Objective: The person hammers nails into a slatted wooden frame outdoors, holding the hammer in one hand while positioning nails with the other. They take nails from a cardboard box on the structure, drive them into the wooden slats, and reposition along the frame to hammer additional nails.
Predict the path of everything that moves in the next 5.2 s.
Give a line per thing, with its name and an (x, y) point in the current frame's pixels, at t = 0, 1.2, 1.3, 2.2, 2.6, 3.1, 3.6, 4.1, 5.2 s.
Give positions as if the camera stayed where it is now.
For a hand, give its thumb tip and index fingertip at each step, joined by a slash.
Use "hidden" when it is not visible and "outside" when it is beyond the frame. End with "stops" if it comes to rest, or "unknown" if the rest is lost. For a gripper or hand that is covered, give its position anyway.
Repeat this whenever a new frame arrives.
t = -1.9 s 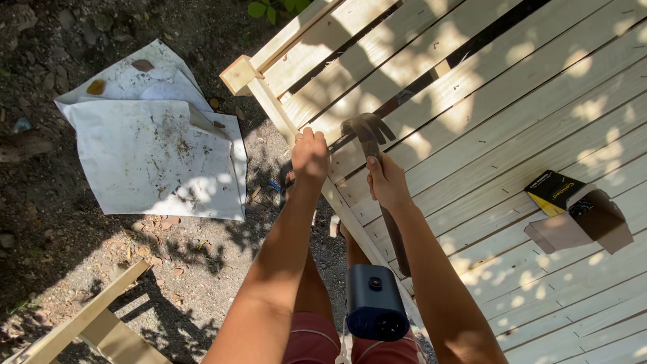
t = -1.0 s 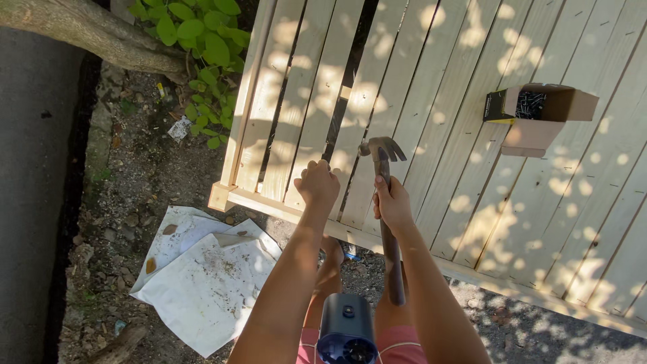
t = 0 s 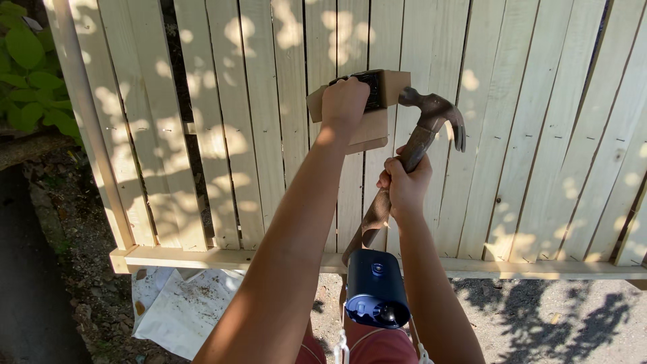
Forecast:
claw hammer with wooden handle: (403, 168) (392, 146) (388, 146) (233, 191) (203, 226) (226, 223) (222, 222) (219, 218) (216, 215)
small metal nail: hidden hidden hidden (212, 183) (153, 222) hidden hidden hidden hidden
left hand: (352, 99)/(357, 100) (352, 91)/(351, 88) (349, 100)/(349, 91) (212, 185)/(208, 174) (150, 225)/(148, 222) (175, 231)/(177, 232) (175, 231)/(178, 234) (178, 230)/(180, 231) (178, 226)/(178, 228)
right hand: (391, 163)/(399, 155) (376, 145)/(387, 135) (371, 141)/(382, 134) (216, 182)/(224, 177) (184, 220)/(192, 219) (206, 223)/(219, 222) (202, 223)/(219, 222) (200, 221)/(216, 216) (195, 218)/(212, 210)

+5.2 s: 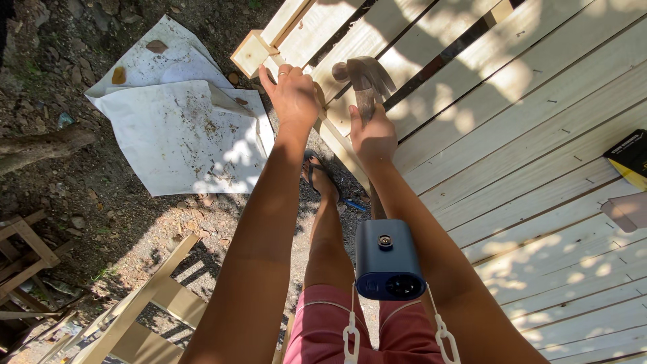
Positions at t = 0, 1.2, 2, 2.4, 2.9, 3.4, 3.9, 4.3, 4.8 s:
claw hammer with wooden handle: (370, 126) (369, 130) (368, 131) (373, 133) (370, 129) (361, 120) (366, 126) (462, 145) (492, 212)
left hand: (311, 89)/(307, 91) (314, 93)/(315, 93) (317, 88)/(315, 88) (318, 90)/(308, 59) (303, 89)/(295, 96) (302, 88)/(293, 97) (297, 94)/(280, 98) (409, 108)/(402, 84) (496, 166)/(517, 153)
right hand: (351, 109)/(366, 115) (347, 121)/(363, 117) (346, 120)/(362, 116) (354, 123)/(373, 109) (345, 120)/(360, 115) (344, 109)/(355, 105) (349, 113)/(362, 113) (468, 103)/(462, 121) (496, 192)/(502, 200)

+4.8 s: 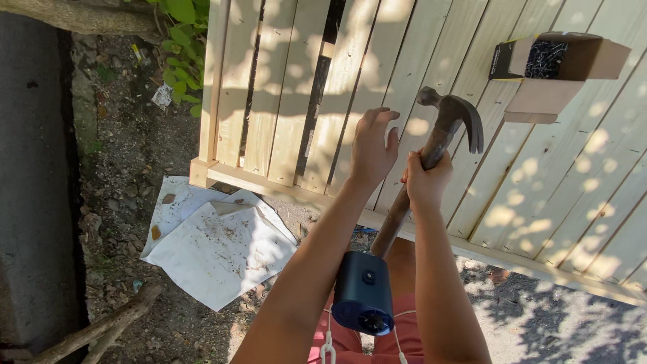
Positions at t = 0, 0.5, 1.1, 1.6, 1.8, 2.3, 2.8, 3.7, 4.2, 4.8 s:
claw hammer with wooden handle: (422, 166) (547, 148) (548, 146) (552, 141) (564, 131) (541, 83) (359, 113) (272, 154) (287, 151) (282, 154)
small metal nail: hidden hidden hidden hidden (554, 57) (496, 73) (334, 118) (218, 150) hidden hidden
left hand: (392, 132)/(394, 115) (550, 57)/(559, 52) (506, 65)/(509, 66) (532, 58)/(542, 50) (542, 58)/(555, 40) (484, 84)/(488, 73) (333, 126)/(333, 118) (215, 152)/(211, 146) (224, 150)/(221, 148) (228, 154)/(223, 151)
right hand: (413, 150)/(421, 152) (532, 135)/(541, 140) (526, 139)/(534, 145) (539, 128)/(549, 135) (549, 115)/(560, 124) (504, 75)/(530, 70) (334, 112)/(346, 107) (253, 154)/(258, 147) (268, 152)/(269, 137) (268, 155)/(276, 147)

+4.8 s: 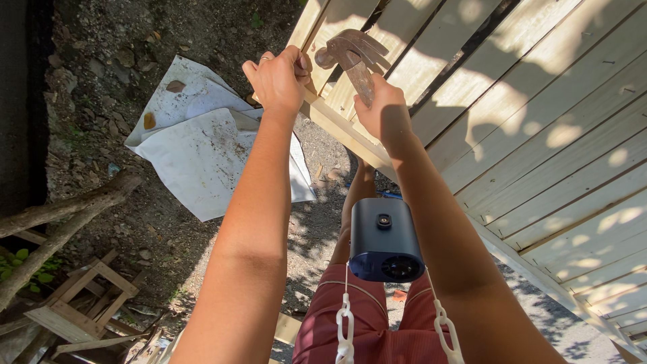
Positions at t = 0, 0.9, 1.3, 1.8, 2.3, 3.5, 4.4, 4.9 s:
claw hammer with wooden handle: (373, 103) (372, 103) (374, 103) (372, 104) (366, 114) (359, 114) (373, 106) (362, 108)
left hand: (303, 74)/(301, 71) (298, 77)/(300, 71) (297, 76)/(301, 69) (298, 72)/(304, 63) (305, 75)/(306, 62) (302, 74)/(306, 60) (294, 72)/(281, 53) (278, 66)/(268, 47)
right hand: (356, 97)/(369, 91) (357, 97)/(368, 88) (358, 97)/(370, 90) (354, 99)/(364, 86) (348, 110)/(360, 92) (341, 106)/(356, 95) (346, 101)/(357, 88) (339, 101)/(353, 88)

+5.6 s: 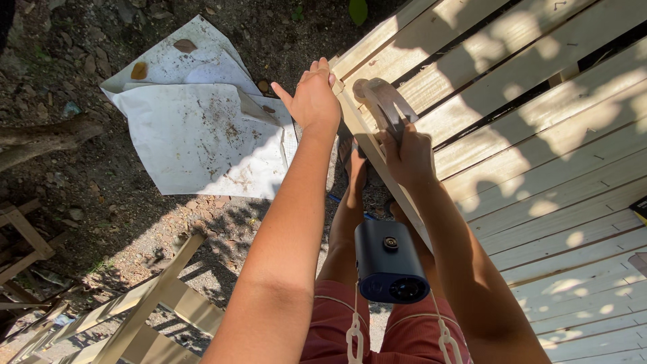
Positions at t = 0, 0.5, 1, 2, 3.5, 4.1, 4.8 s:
claw hammer with wooden handle: (402, 143) (399, 137) (414, 158) (523, 241) outside outside outside
open cardboard box of nails: (640, 214) (640, 214) (640, 214) (640, 214) (554, 204) (502, 172) (483, 126)
left hand: (322, 80)/(324, 61) (321, 77)/(326, 63) (321, 89)/(317, 57) (490, 176)/(507, 166) (612, 233)/(582, 228) (552, 246)/(514, 233) (490, 248)/(436, 225)
right hand: (381, 128)/(392, 123) (379, 123)/(392, 126) (397, 143)/(407, 138) (534, 215)/(519, 223) outside outside/(640, 358) (606, 323)/outside

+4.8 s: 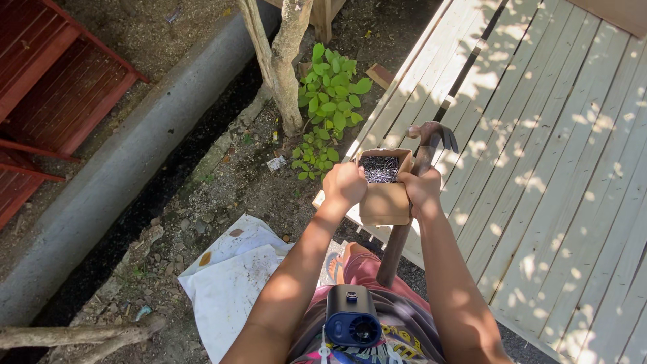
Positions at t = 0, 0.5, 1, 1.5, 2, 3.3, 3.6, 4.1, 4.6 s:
claw hammer with wooden handle: (412, 196) (337, 143) (256, 97) (180, 78) (163, 18) outside outside outside outside
open cardboard box of nails: (383, 181) (315, 148) (245, 120) (182, 108) (171, 53) outside outside outside outside
left hand: (362, 167)/(357, 177) (283, 128)/(280, 142) (207, 101)/(227, 102) (146, 94)/(159, 97) (133, 31)/(143, 35) outside outside outside outside
right hand: (398, 172)/(404, 166) (319, 125)/(324, 118) (237, 87)/(237, 78) (161, 68)/(165, 61) (144, 1)/outside outside outside outside outside

